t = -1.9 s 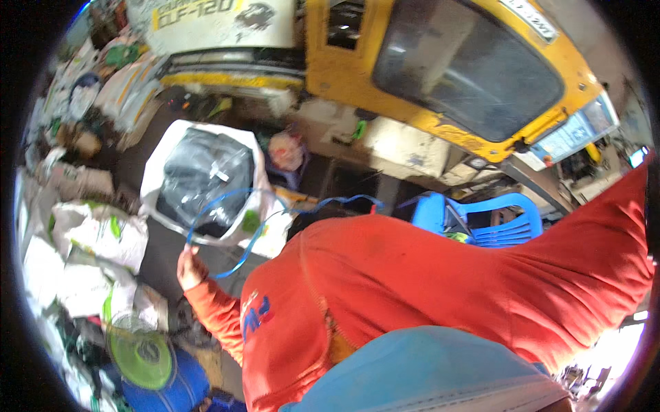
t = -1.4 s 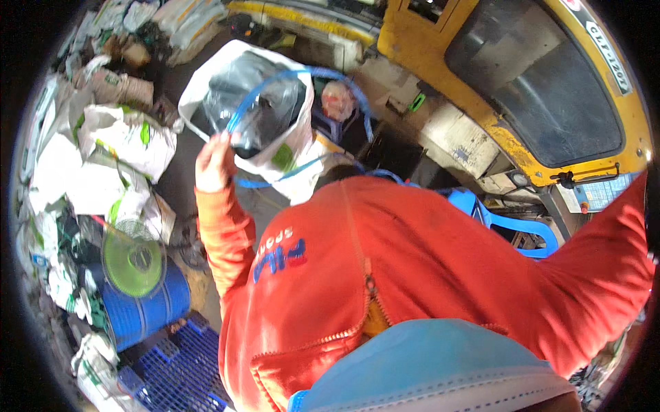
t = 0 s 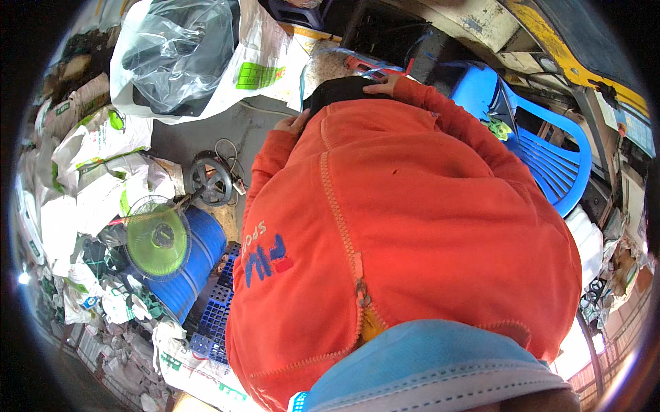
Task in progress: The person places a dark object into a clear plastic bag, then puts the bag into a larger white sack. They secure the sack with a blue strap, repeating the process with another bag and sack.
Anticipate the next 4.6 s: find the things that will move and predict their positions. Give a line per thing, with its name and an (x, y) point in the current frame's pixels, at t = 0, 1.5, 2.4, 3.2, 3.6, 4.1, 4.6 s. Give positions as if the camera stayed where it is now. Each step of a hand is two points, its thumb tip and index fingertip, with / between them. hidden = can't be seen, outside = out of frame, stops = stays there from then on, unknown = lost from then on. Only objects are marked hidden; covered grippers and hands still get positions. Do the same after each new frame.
blue plastic strap: (363, 66) (321, 52) (266, 118) (375, 63) (349, 27) (279, 56) (251, 36)
left hand: (305, 115)/(302, 124) (300, 113)/(301, 120) (266, 130)/(273, 136) (352, 56)/(352, 36) (293, 59)/(304, 58) (256, 83)/(269, 85) (255, 49)/(264, 50)
right hand: (369, 92)/(369, 84) (369, 81)/(374, 73) (339, 84)/(340, 72) (350, 53)/(338, 45) outside (310, 36)/(298, 40) (253, 31)/(255, 23)

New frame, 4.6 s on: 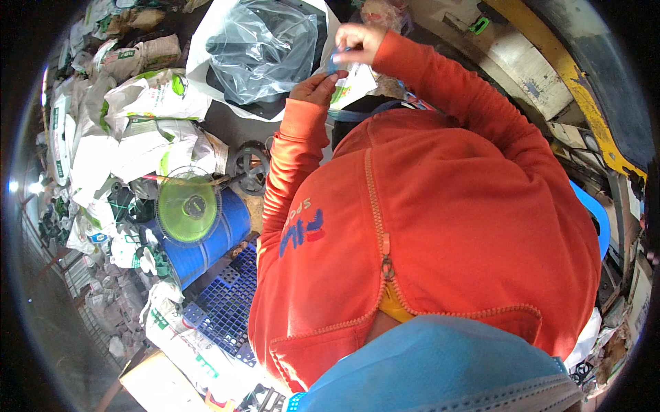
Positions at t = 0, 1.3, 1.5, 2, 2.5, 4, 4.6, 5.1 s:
blue plastic strap: (334, 64) (339, 83) (340, 83) (344, 81) (354, 51) (365, 54) (368, 60) (365, 54)
white woven sack of bagged black parts: (270, 57) (262, 48) (265, 51) (269, 52) (263, 52) stops
left hand: (335, 78)/(343, 80) (328, 51)/(324, 48) (329, 51)/(324, 47) (335, 51)/(331, 47) (331, 49)/(335, 47) (353, 29)/(357, 34) (345, 27)/(350, 31) (342, 30)/(334, 30)
right hand: (337, 60)/(340, 52) (323, 44)/(319, 42) (340, 44)/(338, 33) (347, 51)/(346, 46) (358, 37)/(360, 32) (352, 33)/(353, 27) (364, 27)/(360, 25) (342, 22)/(340, 23)

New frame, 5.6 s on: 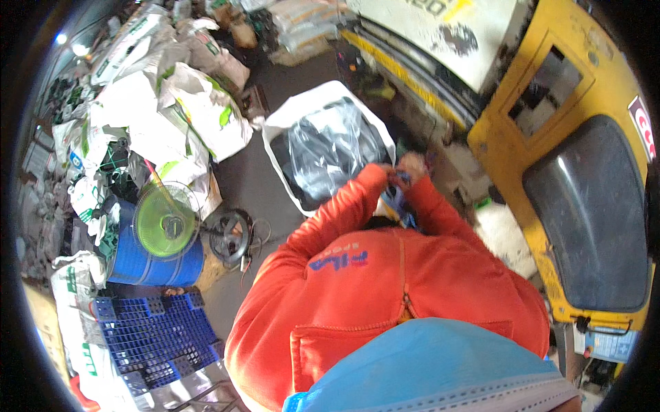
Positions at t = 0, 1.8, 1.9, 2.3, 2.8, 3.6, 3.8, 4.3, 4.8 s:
blue plastic strap: (396, 194) (382, 218) (387, 215) (333, 185) (324, 179) (365, 224) (372, 221) (338, 180) (339, 169)
white woven sack of bagged black parts: (329, 147) (331, 162) stops
yellow sliding machine door with window: (583, 196) (583, 196) (583, 196) (549, 108) (476, 49) stops
black molded plastic part: hidden hidden hidden hidden hidden (623, 159) (623, 160) (629, 212) (516, 312)
left hand: (386, 181)/(393, 174) (346, 190)/(345, 188) (345, 189)/(344, 189) (350, 190)/(345, 185) (335, 194)/(335, 196) (351, 210)/(350, 210) (354, 203)/(353, 204) (364, 190)/(361, 192) (369, 169)/(364, 173)

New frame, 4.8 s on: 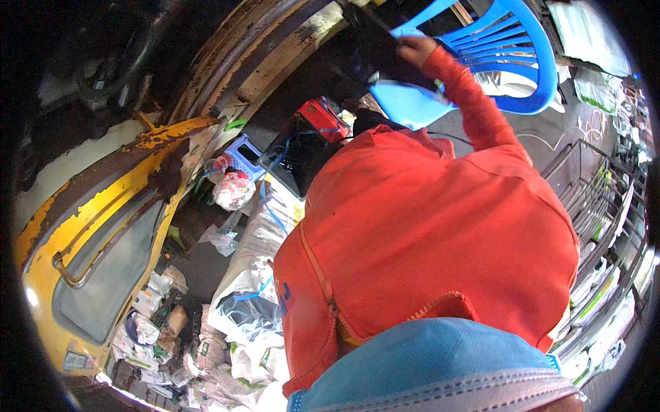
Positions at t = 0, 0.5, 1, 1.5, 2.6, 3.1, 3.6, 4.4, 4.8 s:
blue plastic strap: (264, 288) (276, 226) (272, 266) (273, 271) (272, 273) (282, 309) (270, 336) (230, 332) (208, 312)
yellow sliding machine door with window: (103, 263) (103, 263) (96, 261) (91, 227) (145, 85) stops
black molded plastic part: (379, 46) (415, 58) hidden hidden hidden hidden hidden hidden hidden
left hand: (251, 261)/(255, 258) (262, 258)/(267, 254) (293, 242)/(282, 245) (282, 256)/(286, 252) (287, 253)/(277, 257) (301, 319)/(302, 306) (236, 368)/(242, 361) (219, 368)/(216, 368) (211, 324)/(207, 324)
right hand: (400, 51)/(397, 45) (364, 74)/(361, 58) (131, 226)/(128, 202) (166, 83)/(187, 76) unknown

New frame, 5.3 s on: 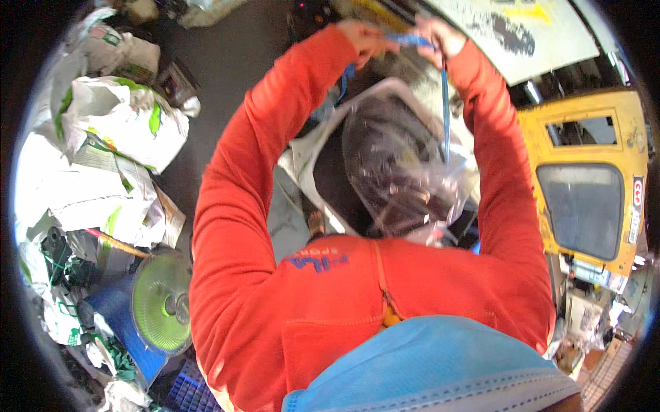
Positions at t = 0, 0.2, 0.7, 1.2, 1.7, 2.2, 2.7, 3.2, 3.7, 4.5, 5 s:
blue plastic strap: (410, 40) (385, 39) (411, 16) (376, 74) (386, 82) (363, 90) (371, 91) (366, 86) (361, 80) (303, 61) (228, 74)
white woven sack of bagged black parts: (382, 165) (382, 165) (384, 156) (369, 163) (377, 171) (368, 176) (369, 164) (364, 156) (361, 157) (344, 161) (340, 164)
left hand: (396, 44)/(393, 53) (378, 34)/(374, 48) (384, 87)/(371, 80) (369, 89)/(357, 85) (356, 97)/(354, 94) (366, 109)/(357, 115) (347, 92)/(342, 82) (361, 96)/(360, 96) (355, 68)/(351, 73) (240, 65)/(239, 66) (131, 134)/(129, 143)
right hand: (415, 27)/(406, 41) (399, 36)/(385, 28) (492, 24)/(492, 24) (368, 96)/(371, 96) (360, 107)/(360, 105) (368, 114)/(366, 114) (365, 109)/(360, 111) (379, 109)/(373, 108) (365, 84)/(362, 82) (383, 65)/(383, 70) (382, 40)/(382, 50)

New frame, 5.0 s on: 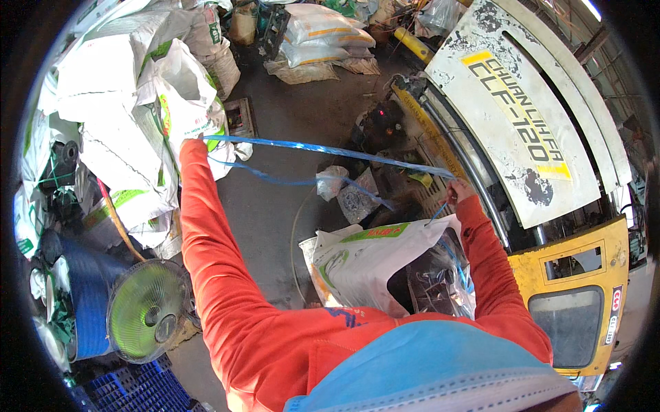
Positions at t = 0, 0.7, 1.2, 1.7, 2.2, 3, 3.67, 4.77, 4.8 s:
blue plastic strap: (330, 150) (414, 158) (437, 252) (427, 245) (440, 252) (450, 241) (469, 250) (451, 239) (446, 235)
white woven sack of bagged black parts: (390, 268) (416, 272) (429, 287) (415, 294) (421, 291) (417, 280) (425, 278) (465, 288) (465, 288)
left hand: (203, 137)/(195, 143) (419, 192)/(417, 188) (404, 168)/(406, 174) (397, 156)/(401, 166) (446, 218)/(450, 227) (473, 258)/(471, 271) (490, 275)/(488, 285) (453, 263)/(450, 273) (444, 261)/(440, 271)
right hand: (453, 179)/(450, 187) (392, 118)/(400, 134) (491, 224)/(488, 222) (439, 268)/(440, 261) (436, 261)/(435, 259) (434, 263)/(433, 258) (437, 258)/(437, 254) (464, 228)/(456, 225) (468, 221)/(461, 218)

